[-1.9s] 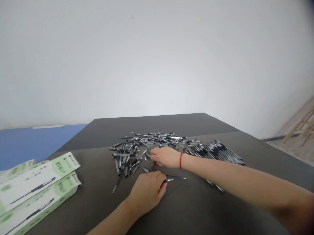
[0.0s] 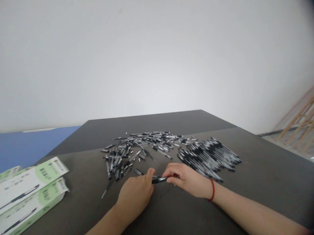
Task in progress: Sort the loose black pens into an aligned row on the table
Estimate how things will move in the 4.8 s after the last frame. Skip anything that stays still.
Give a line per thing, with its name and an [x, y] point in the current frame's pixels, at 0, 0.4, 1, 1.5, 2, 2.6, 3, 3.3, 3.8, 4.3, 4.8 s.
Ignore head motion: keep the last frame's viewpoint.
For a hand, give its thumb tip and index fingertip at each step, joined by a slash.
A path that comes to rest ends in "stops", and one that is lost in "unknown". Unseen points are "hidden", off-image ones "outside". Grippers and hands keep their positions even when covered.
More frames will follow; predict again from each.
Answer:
black gel pen: [155, 180] [158, 179] [183, 173] [183, 175] [182, 177] hidden hidden hidden hidden hidden hidden
black gel pen: [164, 154] [164, 154] [164, 154] [164, 154] [163, 153] [148, 171] [141, 173] [142, 172] [145, 165] [150, 168] [152, 172]
black gel pen: hidden hidden hidden hidden hidden [161, 128] [161, 128] [161, 128] [157, 124] [152, 129] hidden
thin pen ink refill: hidden hidden [166, 179] [157, 169] [155, 163] stops
clear pen cap: [162, 179] [171, 170] [182, 159] hidden hidden hidden hidden hidden hidden hidden hidden
left hand: [147, 183]/[152, 177] [153, 184]/[157, 176] [151, 179]/[152, 179] [144, 174]/[143, 176] [147, 173]/[147, 176] [153, 170]/[155, 170] [147, 163]/[147, 176] [148, 164]/[147, 176] [152, 167]/[149, 180] [154, 172]/[152, 185] [155, 174]/[153, 186]
right hand: [167, 180]/[165, 181] [164, 182]/[160, 178] [184, 153]/[178, 159] [183, 163]/[171, 151] [167, 157]/[168, 156] [163, 183]/[163, 182] [175, 176]/[174, 176] [186, 171]/[185, 171] [159, 127]/[160, 124] [158, 134]/[158, 133] [158, 152]/[157, 148]

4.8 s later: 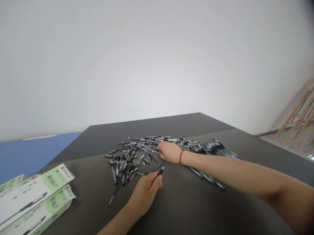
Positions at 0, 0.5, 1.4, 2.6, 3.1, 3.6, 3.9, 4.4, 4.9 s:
black gel pen: [159, 174] [161, 179] [156, 177] [159, 177] [160, 182] [161, 186] [162, 186] [161, 186] [158, 178]
thin pen ink refill: hidden hidden [175, 170] [166, 175] [168, 180] [170, 184] [171, 184] [170, 184] [166, 175]
left hand: [161, 177]/[160, 189] [164, 181]/[160, 192] [157, 180]/[159, 178] [159, 181]/[162, 179] [162, 185]/[164, 184] [162, 189]/[160, 191] [163, 188]/[160, 191] [163, 189]/[159, 191] [159, 180]/[157, 184]
right hand: [162, 155]/[160, 152] [156, 158]/[156, 152] [193, 164]/[192, 166] [179, 176]/[176, 168] [166, 165]/[161, 165] [142, 163]/[143, 164] [145, 162]/[143, 161] [145, 161]/[144, 162] [178, 175]/[173, 174]

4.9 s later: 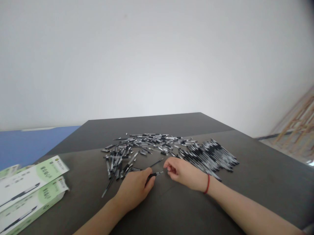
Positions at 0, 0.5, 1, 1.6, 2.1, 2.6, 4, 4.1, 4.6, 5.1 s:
clear pen cap: hidden hidden hidden hidden hidden hidden [160, 160] [164, 168] [164, 166] [161, 170]
silver pen tip: [166, 169] [163, 174] [160, 175] [159, 176] [161, 175] [160, 177] [160, 172] stops
left hand: [153, 178]/[150, 181] [153, 179]/[150, 182] [153, 179]/[150, 183] [153, 179]/[151, 182] [153, 179]/[151, 182] [154, 180]/[151, 184] [153, 176]/[151, 179] [152, 176]/[151, 178] [151, 175]/[153, 173] [151, 176]/[153, 172]
right hand: [172, 174]/[167, 172] [167, 176]/[164, 176] [161, 176]/[162, 178] [160, 177]/[162, 179] [160, 178]/[162, 178] [160, 178]/[163, 181] [160, 159]/[160, 159] [165, 164]/[165, 164] [166, 165]/[166, 165] [165, 169]/[164, 169]

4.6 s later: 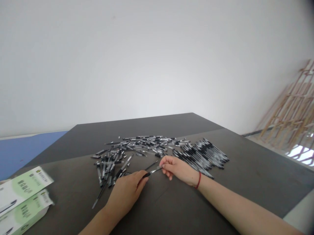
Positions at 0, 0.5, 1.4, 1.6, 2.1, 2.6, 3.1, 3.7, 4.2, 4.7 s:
black gel pen: [147, 175] [147, 176] [149, 177] [149, 177] [155, 169] hidden hidden hidden hidden hidden
black gel pen: hidden hidden hidden hidden hidden hidden hidden [157, 156] [151, 170] [147, 178]
clear pen cap: [159, 168] [157, 173] [155, 174] [155, 174] [165, 158] hidden hidden hidden hidden hidden
left hand: [146, 179]/[148, 176] [146, 180]/[149, 176] [146, 181]/[148, 177] [146, 182]/[148, 177] [150, 183]/[151, 177] [146, 180]/[145, 186] [145, 180]/[144, 187] [145, 180]/[144, 187] [146, 178]/[150, 167] [146, 180]/[147, 182]
right hand: [162, 168]/[161, 168] [161, 172]/[159, 172] [156, 174]/[157, 173] [157, 174]/[157, 174] [163, 156]/[163, 160] [165, 168]/[159, 161] [175, 161]/[171, 161] [160, 158]/[161, 156] [159, 170]/[159, 168] [156, 163]/[154, 161]

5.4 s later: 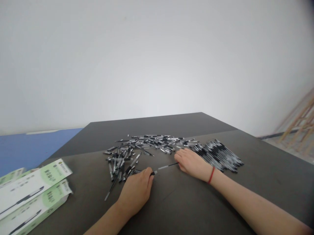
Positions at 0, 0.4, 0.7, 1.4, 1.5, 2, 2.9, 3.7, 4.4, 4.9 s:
black gel pen: [152, 174] [151, 175] [151, 175] [151, 175] [151, 176] [153, 176] [156, 180] [156, 181] [153, 178] [155, 179]
thin pen ink refill: [167, 166] [167, 168] [167, 168] [167, 169] [167, 169] [165, 171] [163, 177] [163, 179] [159, 174] hidden
left hand: [151, 176]/[151, 180] [151, 177]/[151, 181] [152, 177]/[151, 181] [151, 177]/[151, 180] [151, 178]/[151, 181] [153, 178]/[153, 181] [156, 182]/[156, 185] stops
right hand: [179, 163]/[178, 163] [177, 163]/[176, 164] [176, 162]/[176, 164] [178, 164]/[178, 166] [178, 164]/[177, 166] [171, 170]/[168, 164] [165, 165]/[160, 165] [150, 163]/[148, 163] [166, 175]/[165, 174] [162, 178]/[163, 180]

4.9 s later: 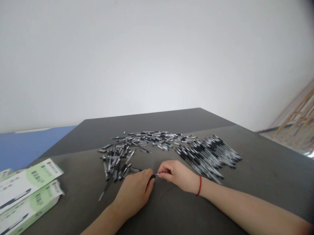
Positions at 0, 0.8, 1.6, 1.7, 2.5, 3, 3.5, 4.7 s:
right hand: [160, 175]/[160, 178] [160, 179]/[161, 177] [160, 178]/[162, 177] [161, 179]/[161, 176] [160, 178]/[161, 176] [161, 178]/[161, 176] [158, 175]/[160, 173] [157, 142]/[157, 144]

